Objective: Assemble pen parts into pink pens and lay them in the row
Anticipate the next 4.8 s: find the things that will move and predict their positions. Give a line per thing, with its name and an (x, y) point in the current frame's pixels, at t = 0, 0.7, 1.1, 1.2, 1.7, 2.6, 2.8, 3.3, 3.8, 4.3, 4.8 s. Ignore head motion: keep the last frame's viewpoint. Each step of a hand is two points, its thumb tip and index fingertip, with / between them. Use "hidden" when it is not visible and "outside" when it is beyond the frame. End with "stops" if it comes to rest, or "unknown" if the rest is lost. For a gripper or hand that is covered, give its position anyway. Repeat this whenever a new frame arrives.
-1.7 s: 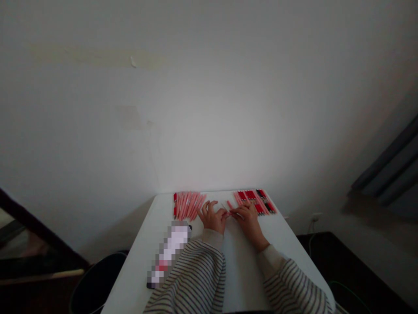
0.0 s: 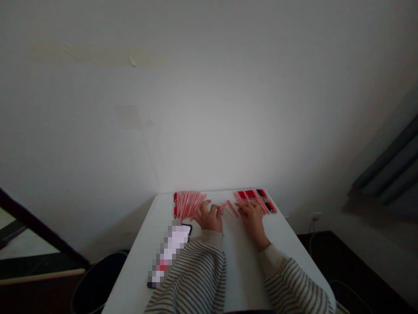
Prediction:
left hand: (220, 207)/(218, 209) (212, 210)/(209, 212) (211, 211)/(208, 211) (211, 211)/(208, 212) (216, 212)/(213, 209) (228, 215)/(228, 214) (228, 215)/(228, 214) (218, 211)/(218, 211) (213, 213)/(213, 211) (213, 213)/(212, 211) (215, 220)/(210, 209)
right hand: (240, 209)/(236, 204) (241, 210)/(237, 205) (239, 211)/(236, 206) (239, 211)/(236, 206) (238, 211)/(235, 207) (234, 213)/(232, 213) (234, 212)/(232, 213) (236, 212)/(234, 210) (237, 212)/(235, 210) (238, 212)/(235, 210) (240, 214)/(237, 207)

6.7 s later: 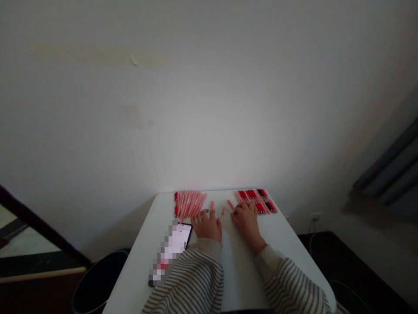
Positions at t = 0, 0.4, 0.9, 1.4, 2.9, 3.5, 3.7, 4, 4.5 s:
left hand: (216, 220)/(213, 211) (221, 217)/(219, 214) (223, 215)/(221, 215) (221, 213)/(220, 215) (216, 215)/(217, 214) (219, 215)/(220, 214) (220, 215)/(220, 215) (223, 215)/(223, 215) (223, 215)/(223, 214)
right hand: (234, 213)/(234, 214) (233, 214)/(234, 216) (232, 216)/(230, 212) (230, 216)/(227, 213) (227, 213)/(225, 213) (231, 212)/(228, 211) stops

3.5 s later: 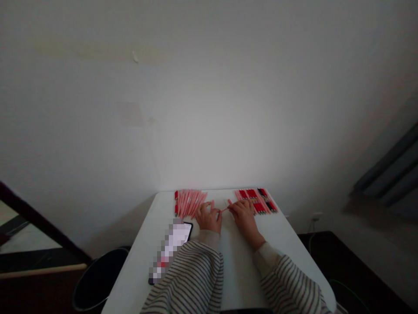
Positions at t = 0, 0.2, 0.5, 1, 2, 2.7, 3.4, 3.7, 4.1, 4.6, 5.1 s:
pink pen barrel: (230, 202) (230, 202) (230, 202) (230, 202) (232, 205) (231, 208) (237, 205) (236, 208) (235, 209) (232, 210) (235, 201)
right hand: (231, 210)/(228, 209) (231, 209)/(228, 208) (230, 211)/(227, 210) (231, 211)/(230, 211) (237, 208)/(234, 203) (240, 209)/(238, 208) (245, 206)/(242, 203) (245, 207)/(241, 204) (243, 207)/(238, 205) (239, 208)/(235, 207) (240, 206)/(238, 204)

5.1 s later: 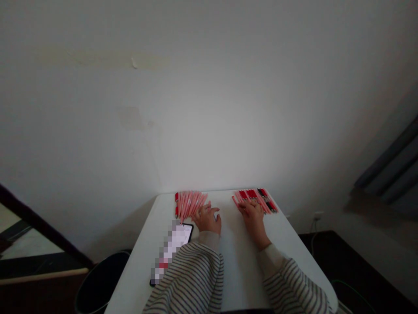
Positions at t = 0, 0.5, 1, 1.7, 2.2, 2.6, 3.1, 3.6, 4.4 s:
thin white pen refill: hidden hidden hidden hidden hidden hidden hidden (225, 210) (233, 213)
left hand: (216, 216)/(218, 210) (217, 218)/(217, 213) (217, 218)/(216, 213) (216, 217)/(216, 213) (217, 219)/(214, 216) (215, 218)/(212, 216) (213, 218)/(212, 216) (222, 214)/(221, 214) (216, 214)/(215, 212)

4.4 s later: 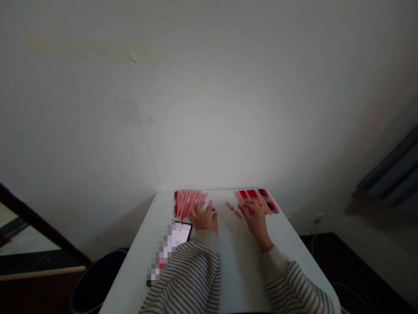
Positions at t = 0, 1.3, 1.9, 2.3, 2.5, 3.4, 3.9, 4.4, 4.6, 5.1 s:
thin white pen refill: (233, 213) hidden hidden hidden hidden hidden hidden (230, 211) (229, 212) (226, 207)
left hand: (215, 213)/(214, 211) (212, 214)/(214, 213) (217, 210)/(218, 211) (220, 211)/(220, 212) (220, 211)/(221, 212) (224, 215)/(225, 213) (226, 214)/(226, 213) (223, 212)/(223, 211) (223, 214)/(223, 212) (214, 210)/(215, 208)
right hand: (240, 205)/(240, 206) (240, 207)/(238, 205) (232, 213)/(230, 210) (231, 215)/(229, 212) (231, 215)/(229, 212) (232, 214)/(230, 214) (233, 212)/(230, 213) (237, 211)/(234, 209) (236, 211)/(234, 210) (237, 211)/(240, 205)

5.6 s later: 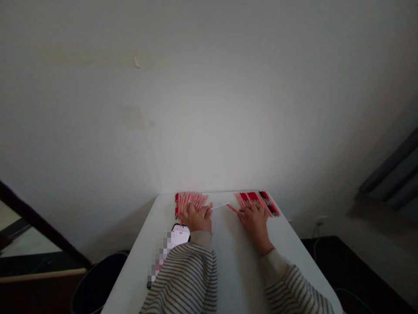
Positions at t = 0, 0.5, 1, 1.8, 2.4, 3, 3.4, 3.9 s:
left hand: (208, 209)/(209, 209) (206, 209)/(207, 209) (206, 208)/(207, 209) (211, 209)/(212, 209) (216, 211)/(217, 211) (219, 213)/(219, 210) (215, 210)/(212, 205) (209, 214)/(208, 212)
right hand: (240, 212)/(241, 211) (249, 209)/(247, 206) (247, 209)/(246, 206) (246, 209)/(243, 209) (241, 212)/(238, 210) (240, 212)/(237, 211) (243, 211)/(240, 210) (245, 210)/(242, 208)

